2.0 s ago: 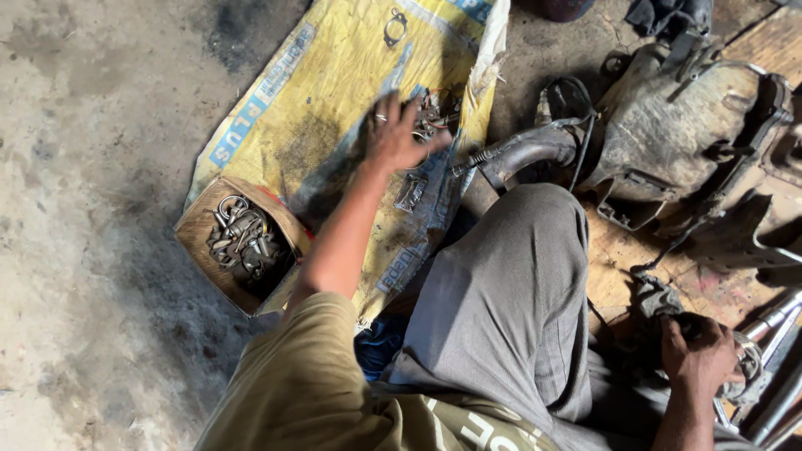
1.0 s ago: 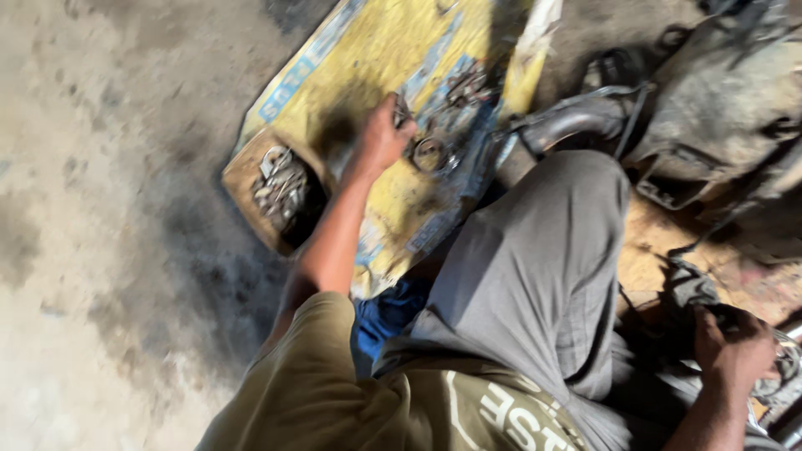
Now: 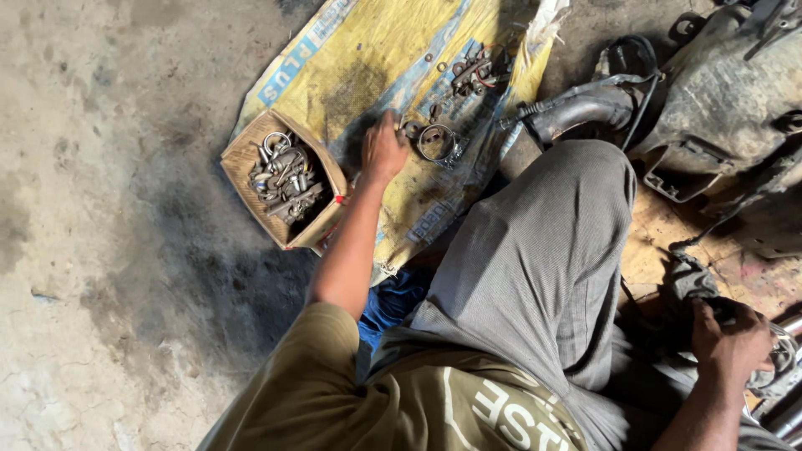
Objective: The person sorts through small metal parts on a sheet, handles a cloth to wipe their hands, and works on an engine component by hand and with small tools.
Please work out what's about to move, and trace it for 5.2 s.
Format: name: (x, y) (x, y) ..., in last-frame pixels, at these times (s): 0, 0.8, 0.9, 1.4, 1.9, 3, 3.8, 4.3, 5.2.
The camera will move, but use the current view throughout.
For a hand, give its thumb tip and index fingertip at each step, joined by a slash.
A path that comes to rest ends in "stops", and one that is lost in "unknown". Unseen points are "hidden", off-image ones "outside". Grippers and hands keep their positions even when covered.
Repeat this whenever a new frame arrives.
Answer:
handful of bolts and metal parts: (474, 73) (474, 73) (474, 73) (474, 73) (474, 73) (474, 73) (482, 65) (469, 66) (335, 119)
long metal bolt: (399, 127) (413, 99) (411, 90) hidden hidden hidden hidden hidden hidden
left hand: (401, 137)/(392, 117) (418, 120)/(411, 112) (422, 102)/(411, 96) (420, 110)/(409, 96) (320, 152)/(306, 141) (300, 164)/(289, 131) (485, 84)/(480, 45) (476, 89)/(464, 48) (351, 137)/(333, 103)

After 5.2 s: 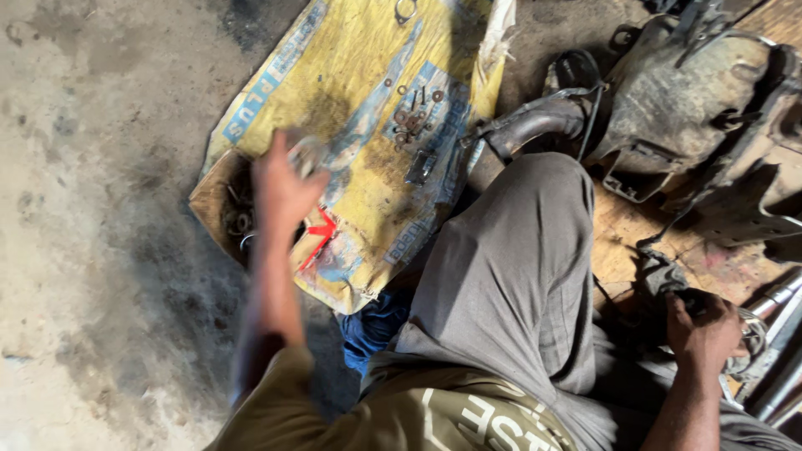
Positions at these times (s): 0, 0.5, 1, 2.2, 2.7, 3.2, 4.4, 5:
bunch of small washers: (409, 125) (409, 125) hidden (413, 143) (414, 145) hidden (397, 145) (397, 145)
left hand: (321, 172)/(299, 141) (319, 174)/(299, 146) (445, 123)/(422, 90) (407, 127)/(406, 120) (405, 127)/(400, 126) (383, 120)/(380, 135) (329, 247)/(324, 244) (330, 266)/(321, 258)

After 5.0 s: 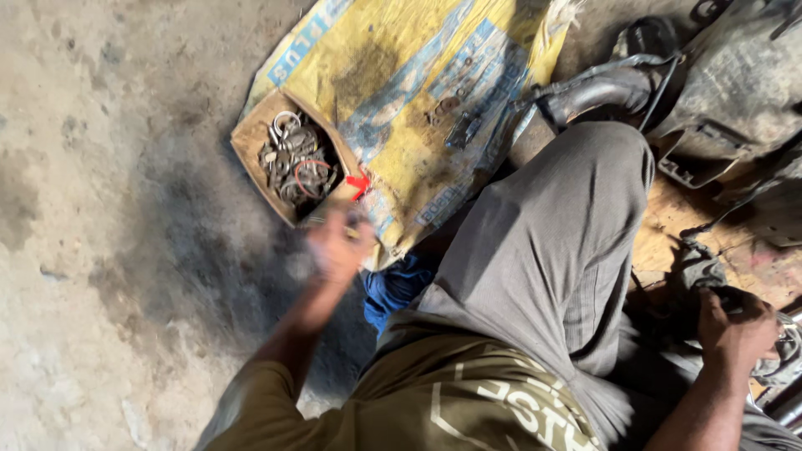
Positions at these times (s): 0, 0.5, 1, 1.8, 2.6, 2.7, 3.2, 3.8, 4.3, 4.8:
bunch of small washers: (441, 110) (441, 110) (441, 110) (441, 110) (441, 110) (441, 110) (433, 118) (428, 128) (307, 147) hidden
left hand: (362, 217)/(354, 208) (413, 7)/outside outside outside (398, 109)/(406, 89) (430, 111)/(432, 77) (420, 138)/(442, 115) (430, 137)/(433, 127) (317, 150)/(314, 132) (477, 44)/(475, 30)
right hand: (706, 294)/(722, 300) (697, 284)/(715, 289) (699, 290)/(730, 301) (705, 289)/(729, 297) (706, 285)/(725, 289) (705, 286)/(724, 292) (711, 288)/(727, 291) stops

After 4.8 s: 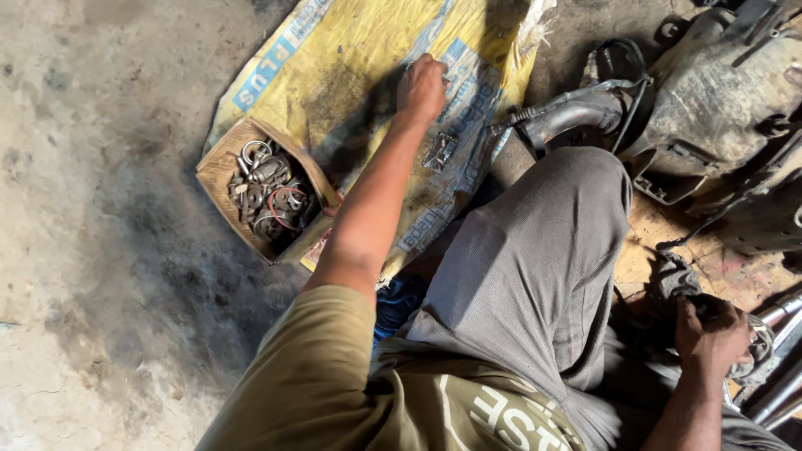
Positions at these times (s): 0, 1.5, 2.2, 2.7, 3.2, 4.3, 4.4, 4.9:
cardboard parts box with red tape: (268, 190) (268, 190) (272, 198) (275, 192) (323, 121) (379, 126) stops
dirty grey rag: (679, 286) (674, 283) (675, 288) (673, 289) (678, 297) (703, 349) (713, 372) (760, 379)
small shiny packet: (440, 152) (433, 153) (277, 189) (301, 88) stops
left hand: (450, 80)/(448, 67) (436, 159)/(417, 151) (290, 200)/(261, 176) (314, 242)/(297, 229) (349, 71)/(332, 67) (717, 296)/(743, 315) (712, 316)/(745, 350) (705, 340)/(750, 365)
right hand: (678, 303)/(705, 307) (677, 306)/(693, 306) (683, 307)/(704, 309) (678, 308)/(696, 312) (679, 315)/(695, 315) (686, 375)/(726, 362) (687, 369)/(726, 350) (743, 358)/(776, 344)

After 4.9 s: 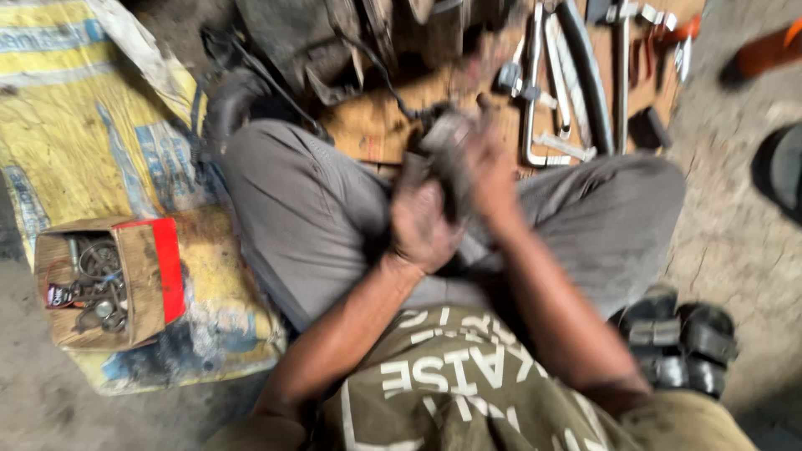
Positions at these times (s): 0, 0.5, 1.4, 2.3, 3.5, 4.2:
dirty grey rag: (449, 157) (396, 136) (465, 146) (446, 132) (578, 31) (578, 31)
blue cloth: (338, 346) (338, 346) (338, 346) (338, 346) (288, 375) (376, 162)
yellow woven sack: (113, 182) (113, 182) (113, 182) (153, 298) (91, 166) (91, 166)
left hand: (407, 167)/(448, 149) (418, 138)/(407, 129) (426, 189)/(434, 166) (249, 298)/(219, 284) (259, 352)/(267, 340) (353, 141)/(369, 110)
right hand: (450, 144)/(472, 102) (513, 141)/(516, 132) (473, 167)/(477, 154) (483, 143)/(484, 128) (684, 50)/(700, 10) (388, 236)/(381, 186)

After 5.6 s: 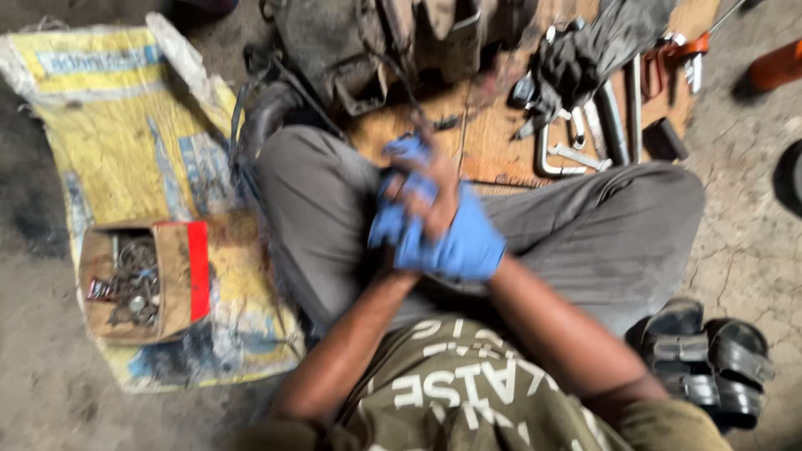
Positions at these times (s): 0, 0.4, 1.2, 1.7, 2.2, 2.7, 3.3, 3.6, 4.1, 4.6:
blue cloth: (439, 225) (436, 215) (459, 179) (306, 209) (325, 233) (318, 257) (203, 290) (184, 291) hidden hidden
flat metal blade tool: (595, 129) (595, 129) (595, 129) (595, 129) (597, 99) (623, 87) (667, 182) (562, 163) (409, 136) (432, 138)
left hand: (412, 179)/(430, 163) (352, 131)/(383, 76) (474, 254)/(459, 182) (312, 211)/(287, 180) (342, 237)/(323, 214) (324, 249)/(306, 227) (194, 257)/(153, 245) (177, 258)/(140, 247) (269, 295)/(258, 274) (336, 318)/(330, 310)
right hand: (397, 193)/(394, 155) (402, 202)/(441, 130) (467, 154)/(465, 144) (629, 91)/(633, 75) (595, 119)/(625, 103) (641, 109)/(664, 100) (510, 108)/(516, 85) (466, 102)/(464, 76) (448, 126)/(457, 105) (457, 141)/(450, 120)

